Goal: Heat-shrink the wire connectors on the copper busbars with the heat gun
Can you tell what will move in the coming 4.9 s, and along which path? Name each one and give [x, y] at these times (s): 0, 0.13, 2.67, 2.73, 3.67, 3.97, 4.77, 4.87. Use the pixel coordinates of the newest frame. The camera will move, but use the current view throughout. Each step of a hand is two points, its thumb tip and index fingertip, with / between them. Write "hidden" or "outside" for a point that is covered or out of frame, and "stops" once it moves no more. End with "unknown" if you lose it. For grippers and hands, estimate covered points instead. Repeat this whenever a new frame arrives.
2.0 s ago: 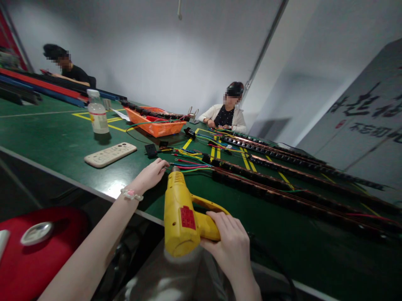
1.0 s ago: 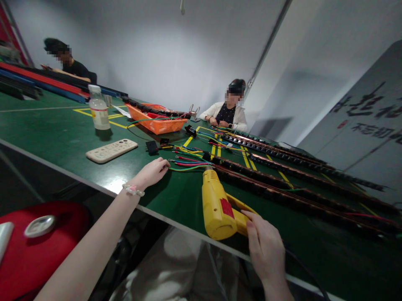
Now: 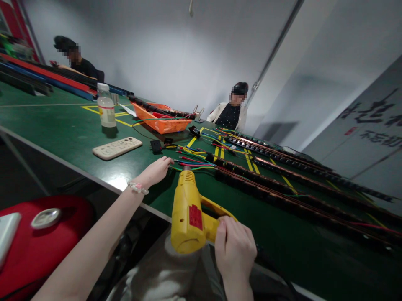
yellow heat gun: [192, 215] [185, 215] [187, 211] [186, 212] [222, 211] [223, 211] [194, 210] [186, 210]
right hand: [223, 222]/[218, 225] [217, 219]/[210, 222] [217, 215]/[211, 219] [217, 215]/[211, 220] [249, 219]/[244, 224] [250, 220]/[245, 222] [224, 217]/[218, 221] [217, 215]/[211, 219]

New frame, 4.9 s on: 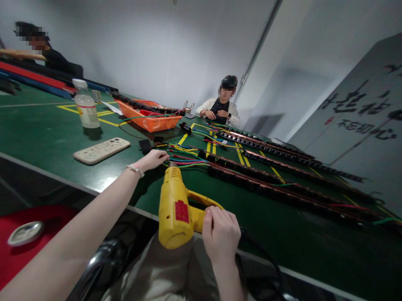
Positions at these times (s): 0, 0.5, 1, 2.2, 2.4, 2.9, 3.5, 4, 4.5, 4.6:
yellow heat gun: [180, 210] [174, 210] [208, 206] [182, 207] [173, 206] [177, 208] [211, 203] [211, 203] [186, 202] [180, 202]
left hand: [170, 157]/[167, 162] [169, 153]/[168, 159] [171, 155]/[169, 161] [168, 149]/[166, 158] [168, 148]/[166, 158] [168, 149]/[166, 159] [167, 150]/[167, 156] [169, 162]/[173, 155] [173, 161]/[174, 162] [173, 159]/[175, 159]
right hand: [210, 212]/[205, 216] [207, 208]/[202, 215] [236, 210]/[232, 215] [184, 237]/[204, 212] [175, 235]/[196, 209] [192, 227]/[201, 208] [223, 223]/[231, 210] [221, 223]/[232, 211] [195, 223]/[209, 210] [190, 222]/[204, 208]

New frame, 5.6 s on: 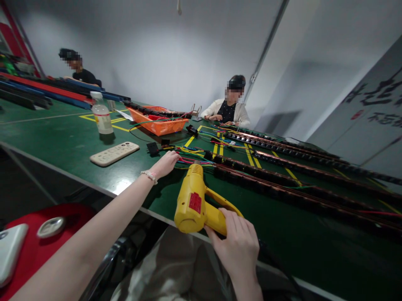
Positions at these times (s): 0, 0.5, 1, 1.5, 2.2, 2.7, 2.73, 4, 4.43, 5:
yellow heat gun: [196, 203] [210, 203] [196, 203] [173, 202] [186, 203] [205, 202] [205, 202] [175, 202] [183, 202] [199, 199]
right hand: [208, 222]/[221, 210] [219, 225]/[234, 213] [204, 225]/[220, 213] [181, 223]/[198, 209] [198, 222]/[211, 209] [215, 222]/[229, 212] [215, 222]/[229, 212] [184, 223]/[200, 208] [193, 223]/[208, 209] [206, 218]/[221, 207]

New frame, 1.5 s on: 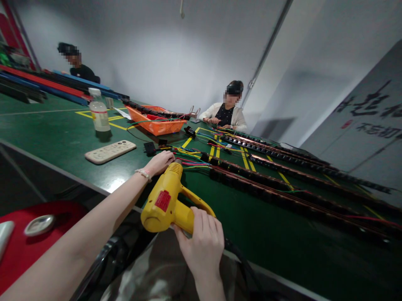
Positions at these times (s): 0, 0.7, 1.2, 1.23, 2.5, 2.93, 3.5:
yellow heat gun: [168, 201] [181, 203] [200, 203] [200, 203] [170, 202] [178, 202] [194, 199]
right hand: [175, 223]/[192, 209] [192, 222]/[206, 209] [209, 223]/[223, 213] [209, 223]/[223, 213] [178, 223]/[195, 209] [187, 223]/[202, 210] [200, 218]/[215, 209]

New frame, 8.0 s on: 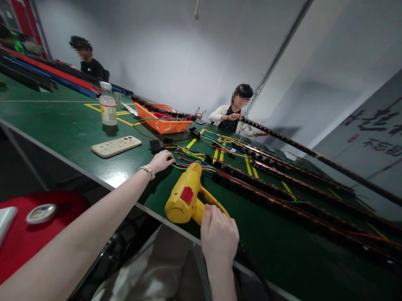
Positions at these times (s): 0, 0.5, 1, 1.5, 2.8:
yellow heat gun: [189, 196] [168, 196] [166, 196] [192, 199] [186, 207]
right hand: [208, 208]/[206, 216] [192, 205]/[190, 213] [195, 206]/[190, 209] [218, 211]/[214, 213] [216, 217]/[210, 221]

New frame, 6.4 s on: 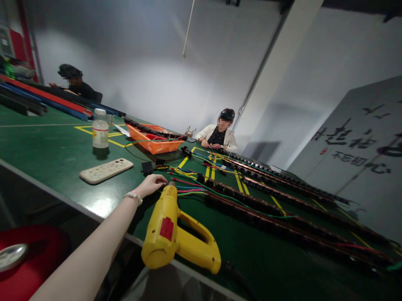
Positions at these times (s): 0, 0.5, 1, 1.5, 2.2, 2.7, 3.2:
yellow heat gun: [170, 231] [167, 229] [193, 231] [196, 231] [159, 220] [166, 222] [190, 227]

